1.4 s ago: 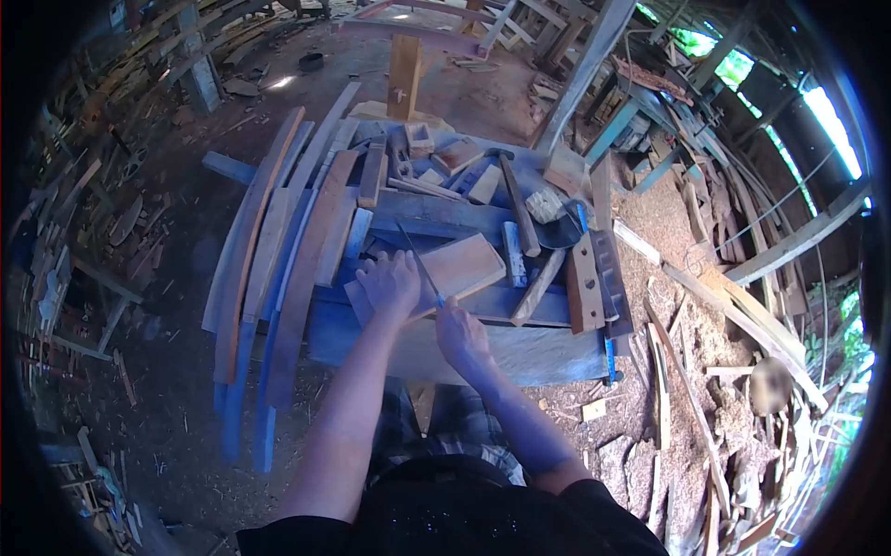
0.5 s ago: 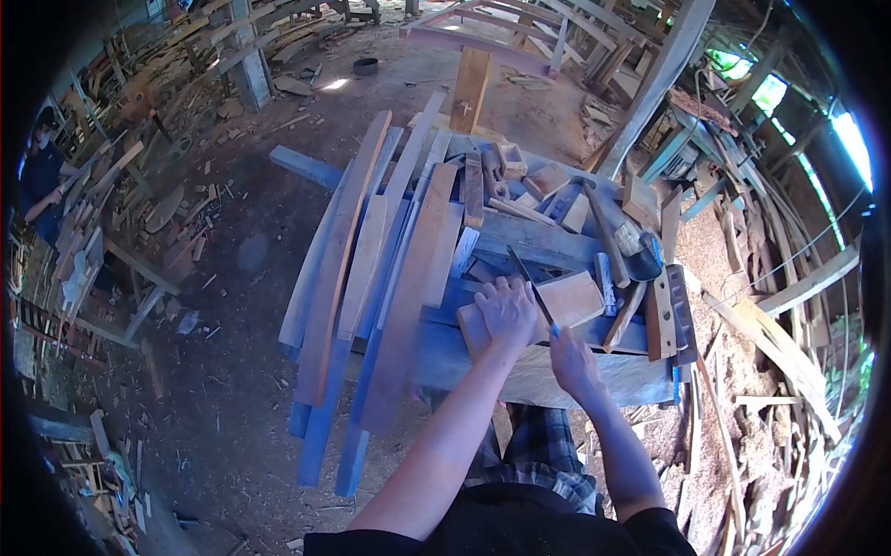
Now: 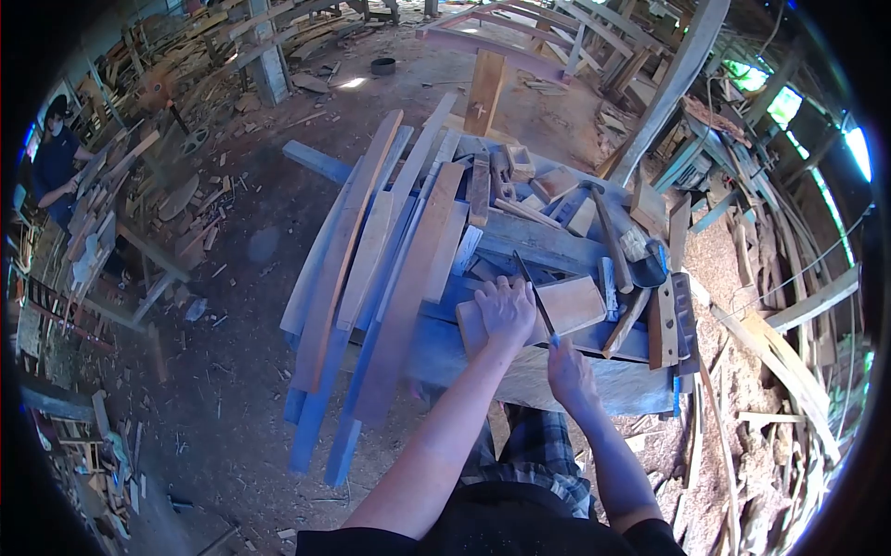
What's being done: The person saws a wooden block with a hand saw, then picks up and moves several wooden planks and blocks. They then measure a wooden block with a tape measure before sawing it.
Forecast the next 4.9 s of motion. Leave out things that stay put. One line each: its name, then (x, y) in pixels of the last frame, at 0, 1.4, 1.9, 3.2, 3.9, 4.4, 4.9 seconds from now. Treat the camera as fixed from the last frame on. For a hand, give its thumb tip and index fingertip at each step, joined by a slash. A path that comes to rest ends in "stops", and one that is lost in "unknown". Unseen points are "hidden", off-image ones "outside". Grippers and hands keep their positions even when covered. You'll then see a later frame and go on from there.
hand saw with blue handle: (539, 303) (546, 308) (548, 318) (537, 290) (538, 292) (540, 299) (548, 324)
right hand: (550, 347)/(560, 350) (557, 354)/(559, 352) (556, 363)/(561, 363) (545, 335)/(550, 333) (549, 346)/(554, 344) (548, 346)/(553, 346) (560, 370)/(565, 369)

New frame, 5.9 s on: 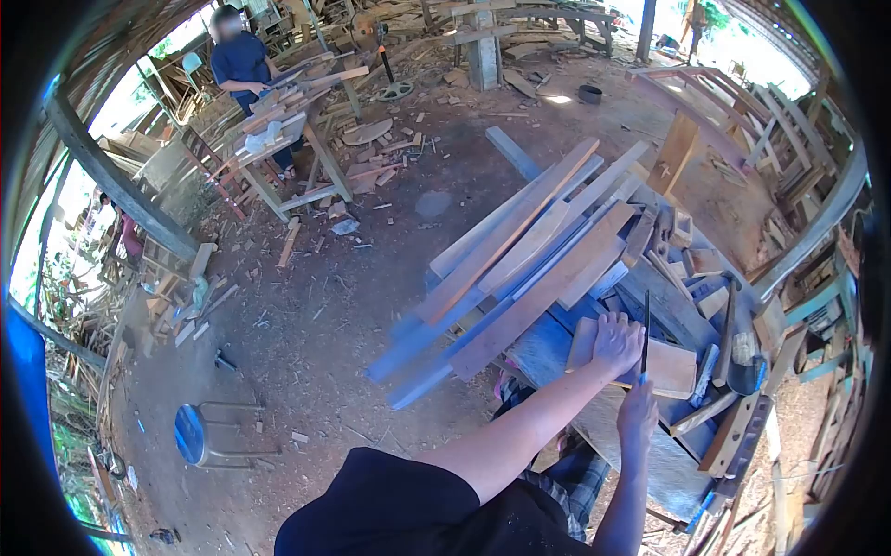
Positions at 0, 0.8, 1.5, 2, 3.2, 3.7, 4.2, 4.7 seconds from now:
hand saw with blue handle: (645, 343) (641, 369) (648, 341) (646, 360) (646, 342) (648, 341) (648, 355) (646, 342)

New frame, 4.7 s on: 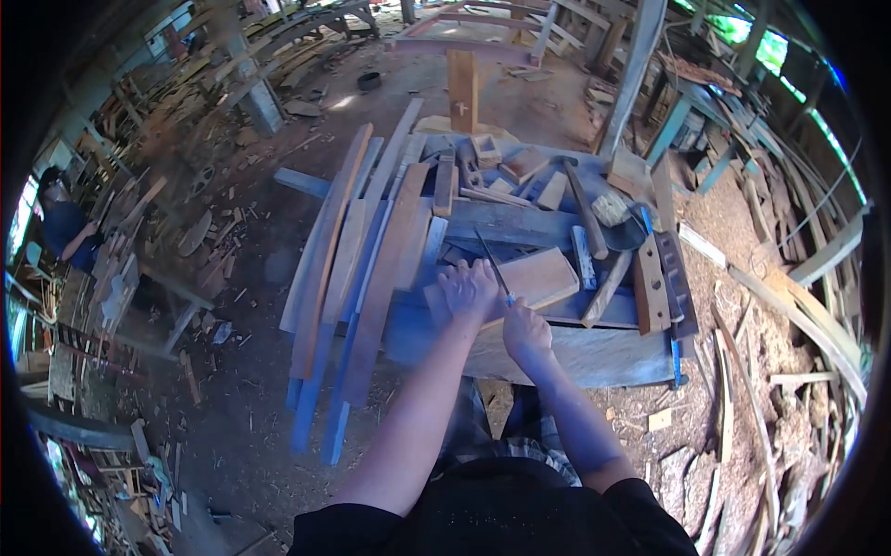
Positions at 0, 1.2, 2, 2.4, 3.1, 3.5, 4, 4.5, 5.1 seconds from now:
right hand: (511, 316)/(518, 317) (507, 304)/(519, 306) (510, 306)/(522, 308) (509, 305)/(521, 306) (508, 311)/(521, 314) (509, 308)/(523, 311) (504, 300)/(516, 303) (511, 315)/(523, 317) (511, 315)/(523, 316)

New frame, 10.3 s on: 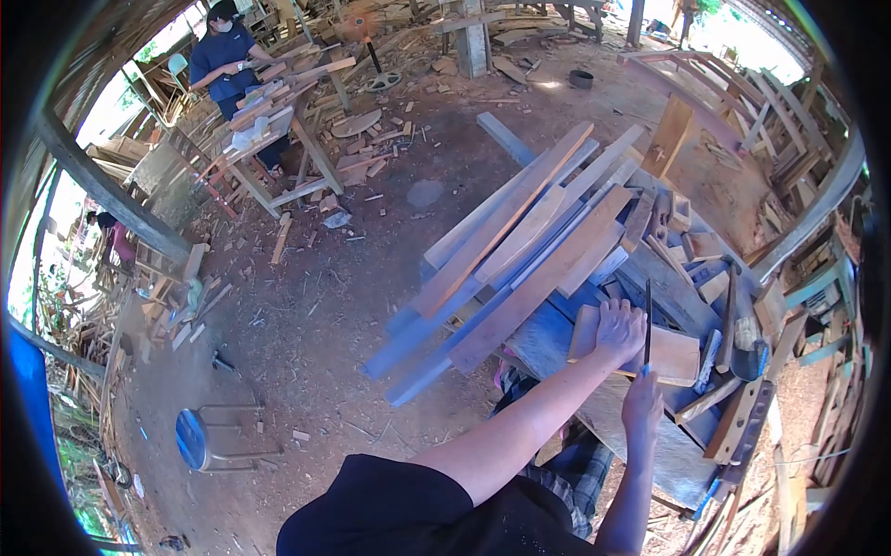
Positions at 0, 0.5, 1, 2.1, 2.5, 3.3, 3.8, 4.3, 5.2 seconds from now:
hand saw with blue handle: (647, 334) (647, 350) (650, 323) (648, 342) (647, 343) (648, 350) (652, 325) (654, 330) (648, 353)
right hand: (640, 372)/(645, 380) (632, 390)/(634, 385) (638, 367)/(641, 372) (636, 385)/(639, 387) (633, 390)/(635, 390) (632, 395)/(635, 395) (638, 371)/(641, 371) (638, 378)/(643, 377) (633, 399)/(635, 402)

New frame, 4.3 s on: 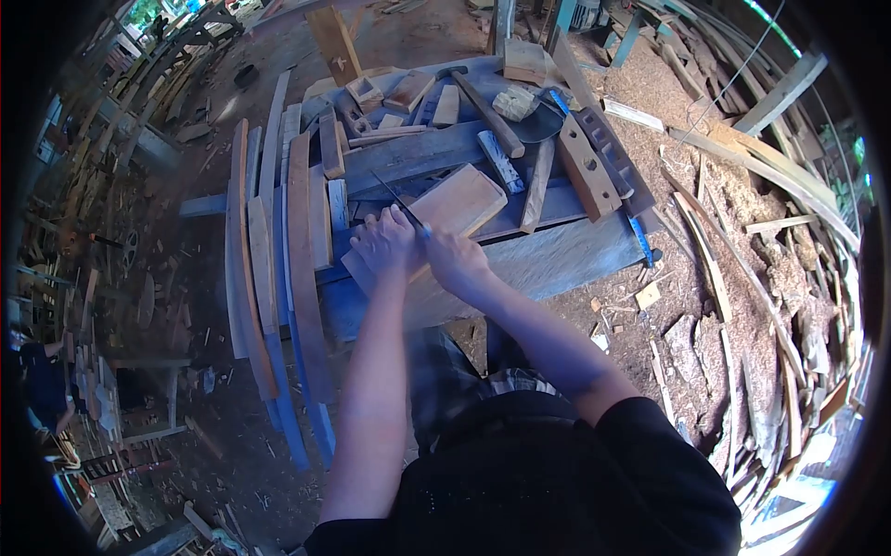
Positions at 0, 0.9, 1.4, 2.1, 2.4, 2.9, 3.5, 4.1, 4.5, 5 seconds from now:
hand saw with blue handle: (405, 208) (422, 229) (421, 227) (412, 217) (403, 207) (416, 221) (401, 205) (421, 226) (417, 222) (414, 219)
right hand: (440, 254)/(444, 247) (455, 272)/(462, 270) (451, 270)/(457, 269) (444, 259)/(454, 258) (434, 244)/(442, 241) (447, 261)/(452, 257) (436, 252)/(441, 247) (452, 268)/(458, 266) (452, 266)/(456, 263) (445, 260)/(450, 256)

